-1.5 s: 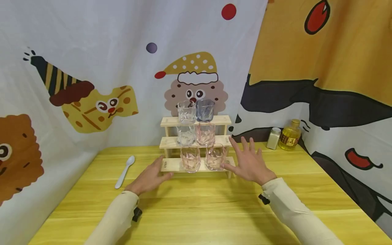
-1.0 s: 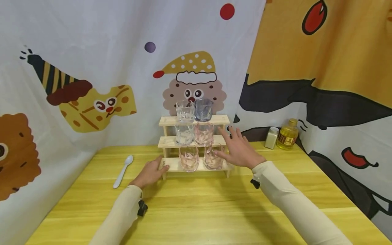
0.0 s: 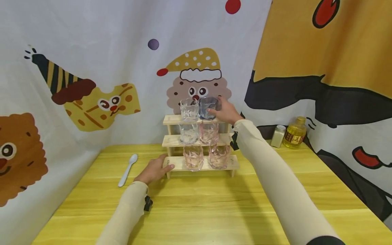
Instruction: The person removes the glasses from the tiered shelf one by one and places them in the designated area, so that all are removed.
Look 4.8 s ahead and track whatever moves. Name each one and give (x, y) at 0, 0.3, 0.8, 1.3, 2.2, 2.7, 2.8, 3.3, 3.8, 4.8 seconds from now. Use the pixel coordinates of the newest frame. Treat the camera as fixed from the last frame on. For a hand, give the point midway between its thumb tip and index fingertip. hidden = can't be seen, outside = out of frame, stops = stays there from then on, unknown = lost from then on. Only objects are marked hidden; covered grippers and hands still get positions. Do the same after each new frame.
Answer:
blue-gray glass: (208, 108) (208, 109) (208, 109) (211, 108) (235, 106) (250, 114) (251, 117) (247, 135) (244, 142) (242, 142)
right hand: (213, 103) (209, 102) (209, 102) (211, 102) (238, 99) (254, 107) (255, 110) (251, 130) (247, 137) (246, 138)

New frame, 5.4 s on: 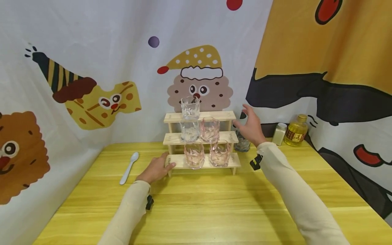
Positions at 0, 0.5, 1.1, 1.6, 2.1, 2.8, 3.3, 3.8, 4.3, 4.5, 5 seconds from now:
clear glass: (190, 108) (190, 108) (190, 108) (190, 107) (192, 107) (215, 104) (238, 115) (255, 140) (251, 152) stops
right hand: (240, 112) (207, 103) (193, 101) (191, 101) (193, 99) (215, 97) (240, 108) (256, 132) (252, 148) stops

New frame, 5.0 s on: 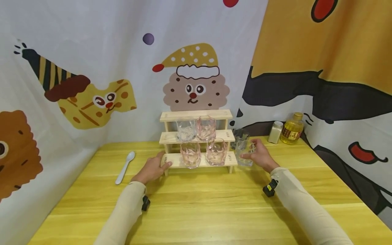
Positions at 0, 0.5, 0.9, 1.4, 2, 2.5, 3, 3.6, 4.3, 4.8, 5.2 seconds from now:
pink glass: (206, 129) (206, 129) (206, 129) (206, 129) (206, 128) (206, 128) (213, 124) (235, 130) (251, 153) (257, 166) (256, 172)
right hand: (247, 148) (248, 148) (250, 137) (213, 125) (206, 122) (206, 121) (214, 116) (235, 122) (253, 147) (258, 161) (256, 170)

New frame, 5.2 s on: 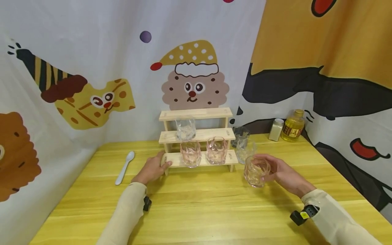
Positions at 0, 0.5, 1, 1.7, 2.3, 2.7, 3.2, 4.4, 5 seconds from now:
pink glass: (257, 171) (257, 171) (262, 169) (271, 161) (258, 170) (253, 170) hidden (253, 172) (253, 172)
right hand: (257, 168) (257, 168) (262, 165) (271, 156) (259, 167) (254, 168) (222, 155) (183, 121) (184, 122)

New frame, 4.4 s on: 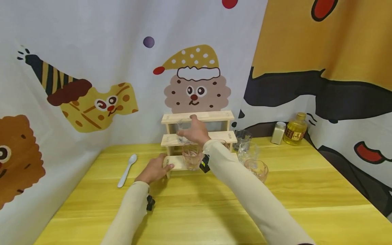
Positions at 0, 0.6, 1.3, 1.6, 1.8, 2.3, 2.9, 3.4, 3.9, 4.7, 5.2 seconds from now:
clear glass: (187, 132) (187, 133) (189, 128) (200, 123) (215, 121) (248, 122) (266, 132) (264, 139) (261, 142) stops
right hand: (185, 124) (186, 124) (187, 119) (198, 115) (213, 113) (248, 114) (268, 123) (267, 133) (264, 136) unknown

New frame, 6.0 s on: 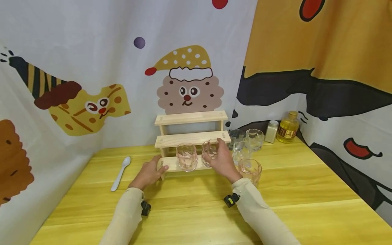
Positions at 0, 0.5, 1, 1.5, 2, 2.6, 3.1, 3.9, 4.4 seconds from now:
pink glass: (212, 153) (212, 154) (215, 163) (229, 177) (263, 166) (273, 153) (267, 156) (264, 155) (264, 153)
right hand: (211, 146) (210, 148) (213, 157) (224, 170) (258, 159) (271, 147) (265, 151) (263, 149) (267, 149)

